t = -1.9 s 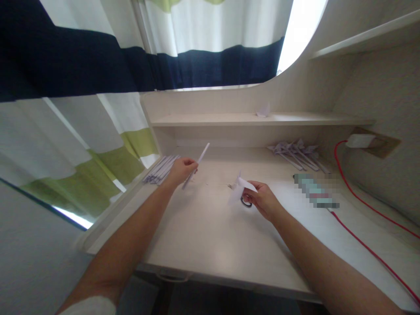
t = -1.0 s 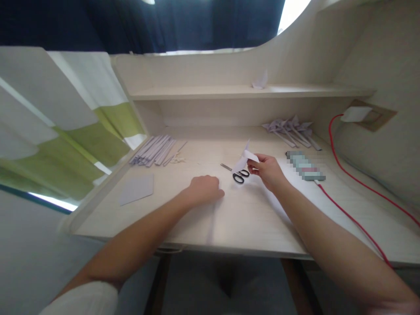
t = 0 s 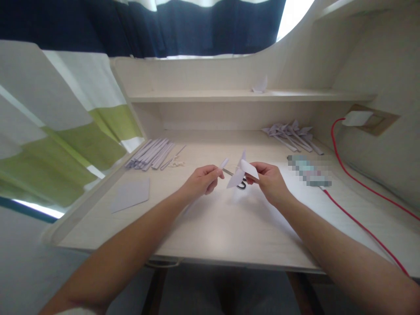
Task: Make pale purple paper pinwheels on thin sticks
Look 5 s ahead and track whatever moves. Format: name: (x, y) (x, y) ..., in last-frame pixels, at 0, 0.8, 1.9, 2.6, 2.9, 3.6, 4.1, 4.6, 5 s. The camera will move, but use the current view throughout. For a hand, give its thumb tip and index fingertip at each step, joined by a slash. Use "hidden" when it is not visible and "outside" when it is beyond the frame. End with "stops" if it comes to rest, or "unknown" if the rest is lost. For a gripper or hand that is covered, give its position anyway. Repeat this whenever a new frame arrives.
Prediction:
thin rolled paper stick: (207, 186) (212, 187) (216, 181) (219, 181) (220, 182) (220, 183) (217, 179) stops
pale purple paper pinwheel head: (241, 171) (240, 172) (239, 173) (243, 181) stops
left hand: (222, 170)/(221, 179) (226, 173)/(225, 184) (224, 174)/(227, 171) (225, 178)/(230, 176) (225, 180)/(230, 177) (224, 180)/(232, 177) (227, 180)/(230, 175) (229, 181)/(230, 178) (230, 183)/(231, 180)
right hand: (242, 171)/(243, 174) (241, 175)/(241, 175) (239, 173)/(245, 182) (245, 185)/(245, 182) (245, 186)/(244, 183) (242, 187)/(242, 182) (243, 184)/(241, 183) stops

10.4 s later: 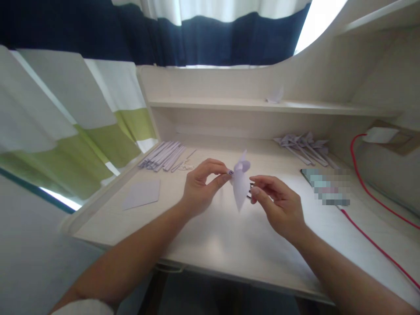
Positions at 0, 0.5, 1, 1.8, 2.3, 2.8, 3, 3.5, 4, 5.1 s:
thin rolled paper stick: (221, 177) (224, 179) (247, 165) (290, 151) (287, 152) (284, 153) stops
pale purple paper pinwheel head: (240, 177) (213, 148) (237, 137) (277, 136) (273, 139) (269, 142) stops
left hand: (231, 175)/(231, 174) (211, 155)/(209, 156) (220, 167)/(222, 171) (227, 181)/(229, 181) (227, 182)/(229, 181) (228, 183)/(229, 180) (225, 180)/(226, 178) (189, 165)/(193, 163) (151, 202)/(154, 197) (157, 198)/(156, 194)
right hand: (253, 189)/(251, 181) (234, 197)/(229, 197) (253, 179)/(250, 181) (290, 156)/(294, 153) unknown

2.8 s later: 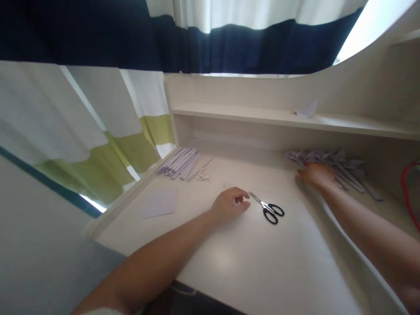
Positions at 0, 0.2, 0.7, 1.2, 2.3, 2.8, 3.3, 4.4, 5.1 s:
pale purple paper square: (160, 202) (160, 202) (160, 202) (160, 202) (160, 202) (158, 210) (161, 206) (321, 146) (321, 131)
left hand: (249, 203)/(251, 200) (245, 199)/(247, 196) (208, 178)/(212, 176) (169, 213)/(171, 207) (175, 210)/(173, 204) (170, 212)/(169, 206) (168, 208)/(168, 207) (306, 158)/(308, 145) (287, 135)/(278, 141)

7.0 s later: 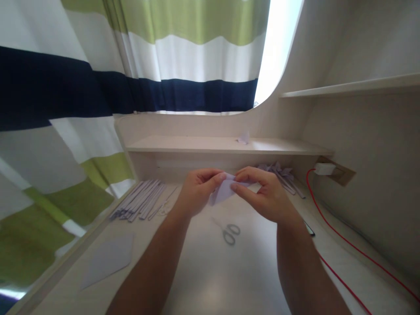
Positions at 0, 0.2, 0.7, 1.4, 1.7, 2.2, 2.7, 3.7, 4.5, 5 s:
pale purple paper square: (225, 187) (226, 186) (228, 193) (225, 195) (225, 197) (229, 194) (230, 192) stops
left hand: (227, 175)/(229, 179) (225, 172)/(228, 178) (224, 184)/(224, 183) (225, 185)/(224, 187) (225, 186)/(224, 188) (221, 184)/(219, 185) (222, 182)/(220, 183) (223, 181)/(221, 180) (225, 180)/(223, 179) (227, 181)/(223, 182)
right hand: (233, 186)/(235, 188) (234, 182)/(235, 185) (235, 188)/(236, 191) (233, 191)/(234, 193) (233, 191)/(236, 192) (242, 189)/(244, 188) (244, 187)/(249, 183) (243, 185)/(250, 179) stops

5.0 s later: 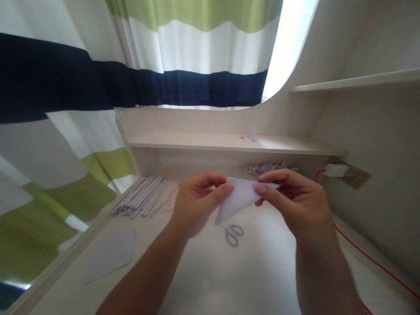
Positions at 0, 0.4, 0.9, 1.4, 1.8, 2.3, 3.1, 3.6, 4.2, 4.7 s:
pale purple paper square: (240, 195) (241, 203) (240, 203) (238, 195) (242, 189) (240, 185) (239, 184) (235, 191) (232, 195) (233, 197)
left hand: (235, 184)/(230, 185) (231, 192)/(231, 182) (231, 192)/(230, 182) (233, 185)/(231, 184) (243, 222)/(240, 180) (239, 197)/(238, 188) (238, 192)/(235, 188) (230, 184)/(229, 182) (227, 184)/(225, 185) (228, 186)/(225, 186)
right hand: (253, 186)/(259, 181) (256, 190)/(260, 183) (255, 190)/(258, 185) (252, 186)/(258, 183) (256, 181)/(261, 178) (253, 182)/(258, 178) (251, 185)/(258, 182) (248, 189)/(255, 186) (248, 192)/(254, 189) (248, 192)/(255, 190)

